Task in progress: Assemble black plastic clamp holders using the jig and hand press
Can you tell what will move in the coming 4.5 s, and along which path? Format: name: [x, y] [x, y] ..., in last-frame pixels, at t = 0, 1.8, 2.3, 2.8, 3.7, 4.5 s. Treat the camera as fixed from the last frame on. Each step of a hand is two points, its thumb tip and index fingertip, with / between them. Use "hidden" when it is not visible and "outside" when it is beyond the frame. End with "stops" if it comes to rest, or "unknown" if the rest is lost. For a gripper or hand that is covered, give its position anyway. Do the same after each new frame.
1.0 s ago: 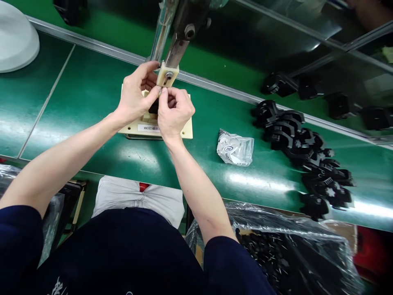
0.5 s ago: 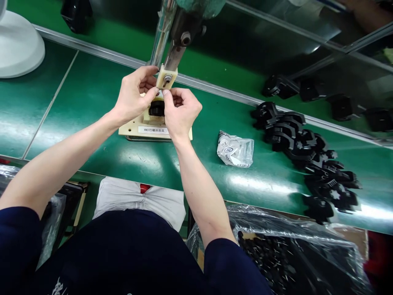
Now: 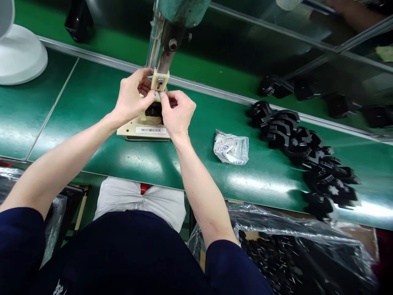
black plastic clamp holder: [154, 110] [154, 110] [154, 110] [154, 110] [160, 182] [178, 203]
left hand: [159, 89]/[156, 72] [148, 100]/[150, 79] [112, 113]/[111, 92] [98, 119]/[94, 106] [155, 178]/[160, 172] [145, 172]/[146, 164]

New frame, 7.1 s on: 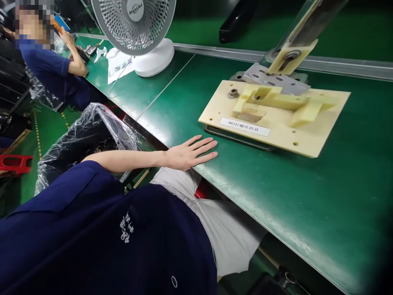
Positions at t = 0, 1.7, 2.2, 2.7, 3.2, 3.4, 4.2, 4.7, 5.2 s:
black plastic clamp holder: hidden hidden hidden hidden hidden [217, 185] [217, 190] [215, 201] [221, 212]
black knob with metal screw: hidden hidden [313, 210] [332, 232] [249, 215] [243, 236] [259, 235] [243, 243] [252, 246]
left hand: [192, 158]/[216, 153] [101, 138]/[99, 135] unknown

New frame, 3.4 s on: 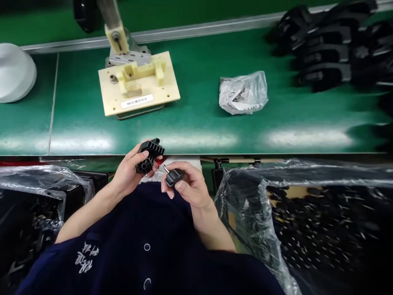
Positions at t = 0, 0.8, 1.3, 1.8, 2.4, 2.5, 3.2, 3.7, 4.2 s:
black plastic clamp holder: [149, 154] [151, 158] [155, 165] [161, 169] [157, 170] [156, 167] [154, 156] [152, 150] [145, 147]
black knob with metal screw: [174, 176] [180, 166] [178, 177] [180, 176] [173, 175] [174, 172] [171, 159] [176, 163] [158, 165]
left hand: [151, 149]/[154, 144] [149, 163]/[156, 143] [147, 171]/[157, 148] [150, 176]/[162, 148] [149, 175]/[143, 140] [149, 173]/[142, 139] [148, 161]/[146, 132] [154, 146]/[156, 137] [147, 162]/[135, 132]
right hand: [177, 182]/[167, 167] [184, 171]/[170, 160] [179, 189]/[169, 172] [182, 187]/[169, 157] [179, 185]/[160, 157] [181, 181]/[159, 157] [167, 167]/[165, 151] [181, 166]/[175, 159] [159, 165]/[160, 165]

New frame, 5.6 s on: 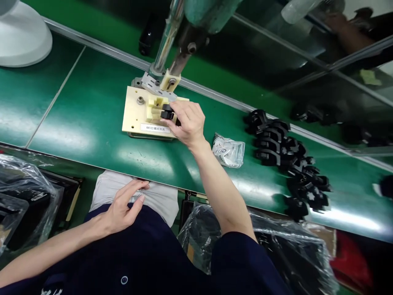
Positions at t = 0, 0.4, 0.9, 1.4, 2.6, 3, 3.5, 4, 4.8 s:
black plastic clamp holder: [170, 114] [159, 110] [163, 106] stops
small metal pin: hidden hidden hidden hidden [201, 166] [176, 179] [175, 182] [178, 183] [172, 176]
left hand: [142, 196]/[150, 183] [136, 185]/[143, 176] [146, 167]/[146, 156] [147, 166]/[148, 153] [149, 168]/[154, 161] [172, 184]/[186, 183] [170, 184]/[189, 183] [169, 184]/[189, 186] [171, 173]/[164, 163]
right hand: [159, 121]/[165, 103] [153, 119]/[153, 101] [220, 148]/[213, 144] unknown

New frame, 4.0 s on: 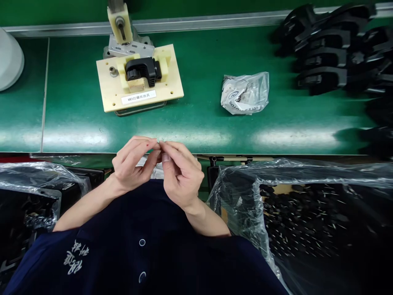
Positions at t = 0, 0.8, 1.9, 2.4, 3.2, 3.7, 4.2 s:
small metal pin: [160, 144] [155, 140] [155, 145] [151, 140] [125, 62] [125, 57] [127, 53]
left hand: [156, 149]/[162, 141] [153, 136]/[145, 130] [155, 141]/[147, 134] [150, 137]/[141, 127] [125, 68]/[117, 50] [123, 60]/[120, 39] [128, 53]/[124, 31]
right hand: [165, 153]/[154, 144] [157, 142]/[155, 143] [156, 145]/[160, 150] [153, 140]/[154, 147] [131, 63]/[132, 74] [129, 56]/[131, 67] [129, 49]/[130, 59]

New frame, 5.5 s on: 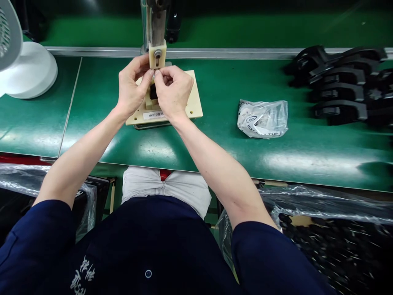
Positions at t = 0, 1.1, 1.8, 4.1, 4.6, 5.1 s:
left hand: [158, 68]/[153, 57] [159, 62]/[153, 58] [157, 63]/[149, 53] [153, 87]/[143, 76] [116, 103]/[112, 96] [113, 108]/[105, 96]
right hand: [153, 64]/[154, 78] [157, 60]/[165, 69] [215, 105]/[210, 105] unknown

